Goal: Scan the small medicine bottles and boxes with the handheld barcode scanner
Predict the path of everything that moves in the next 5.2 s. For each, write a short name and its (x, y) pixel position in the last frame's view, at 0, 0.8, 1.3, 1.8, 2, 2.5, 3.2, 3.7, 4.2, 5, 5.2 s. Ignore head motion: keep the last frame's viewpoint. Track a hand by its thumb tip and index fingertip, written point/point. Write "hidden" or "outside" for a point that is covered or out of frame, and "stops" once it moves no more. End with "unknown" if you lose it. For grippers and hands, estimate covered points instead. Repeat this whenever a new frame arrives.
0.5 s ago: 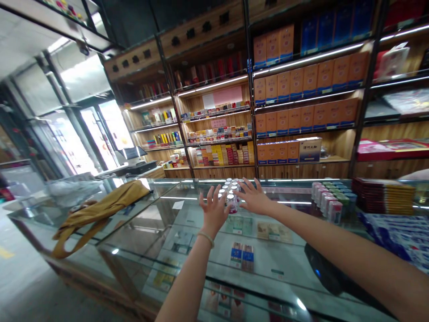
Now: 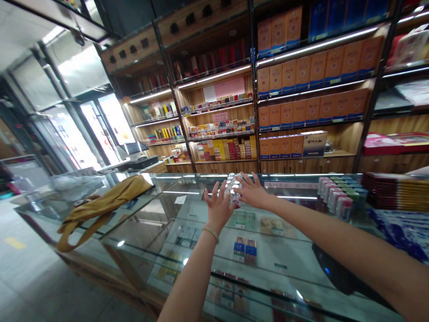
small white-capped bottle with pink label: (235, 199) (250, 206) (266, 211) (292, 201) (304, 198) (314, 188) (317, 193) (318, 197) (315, 196) stops
left hand: (235, 202)/(233, 195) (248, 210)/(245, 207) (264, 216)/(262, 214) (293, 203)/(290, 201) (306, 200)/(303, 198) (316, 202)/(306, 185) (319, 202)/(312, 193) (313, 205)/(311, 198) (322, 207)/(311, 188) (314, 203)/(306, 191) (314, 203)/(307, 191)
right hand: (240, 198)/(234, 190) (252, 201)/(251, 200) (270, 206)/(270, 203) (302, 198)/(295, 190) (317, 196)/(309, 189) (336, 179)/(334, 180) (340, 183)/(337, 182) (342, 198)/(333, 189) (338, 199)/(334, 190) (341, 202)/(333, 184) (347, 222)/(339, 195)

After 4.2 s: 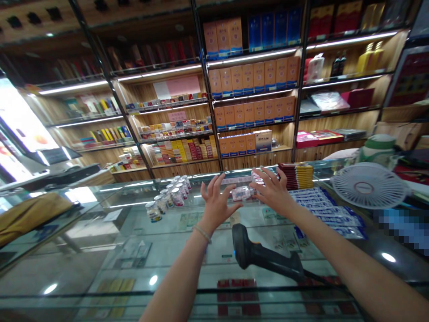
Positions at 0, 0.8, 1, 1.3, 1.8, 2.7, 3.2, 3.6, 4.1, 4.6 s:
small white-capped bottle with pink label: (241, 193) (237, 195) (238, 194) (238, 194) (238, 194) (233, 189) stops
black handheld barcode scanner: (265, 256) (265, 256) (265, 256) (265, 256) (264, 253) (266, 226) (266, 229) (264, 237) (259, 246) (262, 252)
left hand: (242, 204)/(234, 187) (237, 201)/(231, 191) (237, 201)/(232, 191) (237, 200)/(232, 190) (236, 201)/(232, 190) (232, 197)/(225, 187) stops
right hand: (255, 194)/(251, 187) (253, 197)/(248, 182) (250, 215)/(248, 191) (253, 263)/(251, 226) (255, 260)/(256, 245) (263, 241)/(258, 219) (266, 242)/(262, 226) (261, 244)/(259, 224) (252, 254)/(250, 230) (246, 263)/(246, 230)

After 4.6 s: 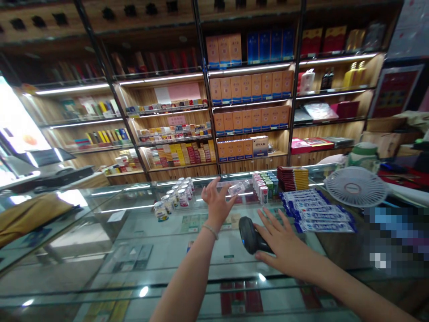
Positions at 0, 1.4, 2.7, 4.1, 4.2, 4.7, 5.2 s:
small white-capped bottle with pink label: (237, 189) (235, 188) (241, 188) (249, 189) stops
left hand: (236, 196)/(230, 186) (234, 195)/(228, 186) (241, 195)/(238, 191) (248, 195)/(244, 182) (247, 194)/(245, 181) (247, 194)/(246, 183) (245, 186)/(245, 178)
right hand: (254, 255)/(252, 226) (246, 185)/(243, 178) (243, 183)/(246, 179) (254, 188)/(250, 184) (254, 188)/(251, 184) (255, 185)/(252, 182) (252, 171)/(250, 176)

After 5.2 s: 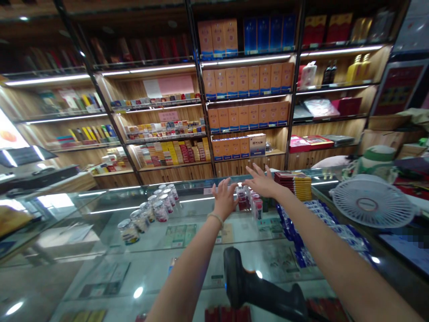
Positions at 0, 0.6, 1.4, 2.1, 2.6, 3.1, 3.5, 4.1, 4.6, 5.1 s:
small white-capped bottle with pink label: (160, 211) (160, 211) (160, 211) (160, 211) (160, 211) (160, 211) (160, 211) (160, 211) (165, 231) (167, 254)
left hand: (237, 197)/(237, 187) (236, 194)/(237, 183) (235, 197)/(232, 176) (201, 201)/(199, 180) (153, 213)/(152, 190) (138, 224)/(143, 205) (147, 222)/(152, 206) (151, 222)/(153, 219) (153, 235)/(154, 231) (152, 258)/(153, 254)
right hand: (245, 181)/(243, 185) (243, 180)/(241, 183) (240, 182)/(240, 172) (221, 189)/(218, 176) (174, 202)/(176, 187) (160, 221)/(158, 200) (160, 221)/(159, 204) (159, 220)/(161, 216) (159, 232)/(163, 227) (159, 256)/(163, 249)

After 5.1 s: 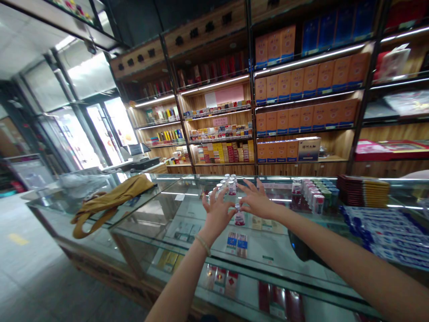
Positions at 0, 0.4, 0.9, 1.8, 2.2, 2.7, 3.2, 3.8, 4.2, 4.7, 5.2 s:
small white-capped bottle with pink label: (239, 214) (240, 214) (239, 214) (280, 193) (293, 190) (294, 195) (295, 197) (294, 196) stops
left hand: (235, 209)/(236, 208) (241, 222)/(230, 210) (242, 222)/(235, 220) (282, 200)/(278, 193) (295, 197)/(291, 190) (293, 201)/(291, 194) (296, 203)/(291, 186) (293, 201)/(287, 192) (290, 200)/(285, 191) stops
right hand: (240, 210)/(240, 207) (242, 211)/(236, 202) (242, 209)/(238, 207) (289, 185)/(288, 183) (306, 184)/(307, 185) (309, 197)/(306, 185) (312, 197)/(309, 189) (311, 198)/(309, 191) (310, 198)/(305, 186) (306, 256)/(304, 222) (315, 250)/(313, 239)

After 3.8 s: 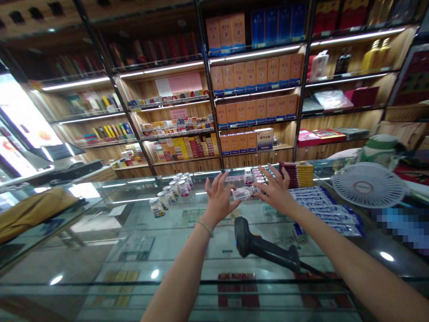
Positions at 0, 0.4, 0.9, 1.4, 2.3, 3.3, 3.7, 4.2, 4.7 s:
small white-capped bottle with pink label: (243, 193) (240, 193) (239, 194) (239, 193) (232, 188) (231, 188) (231, 188) (231, 188) (234, 188)
black handheld barcode scanner: (264, 248) (264, 248) (264, 248) (263, 241) (259, 216) (262, 245) (269, 249) stops
left hand: (240, 199)/(234, 190) (237, 198)/(233, 190) (236, 201)/(233, 192) (235, 201)/(232, 192) (232, 197)/(225, 188) (230, 196)/(224, 188) (230, 195)/(224, 187) (230, 194)/(225, 187) (238, 198)/(227, 188)
right hand: (255, 194)/(254, 186) (254, 194)/(250, 182) (248, 258)/(247, 221) (257, 249)/(255, 237) (256, 231)/(254, 215) (255, 268)/(254, 235) (253, 196)/(254, 186) (238, 182)/(241, 181) (238, 180)/(239, 177)

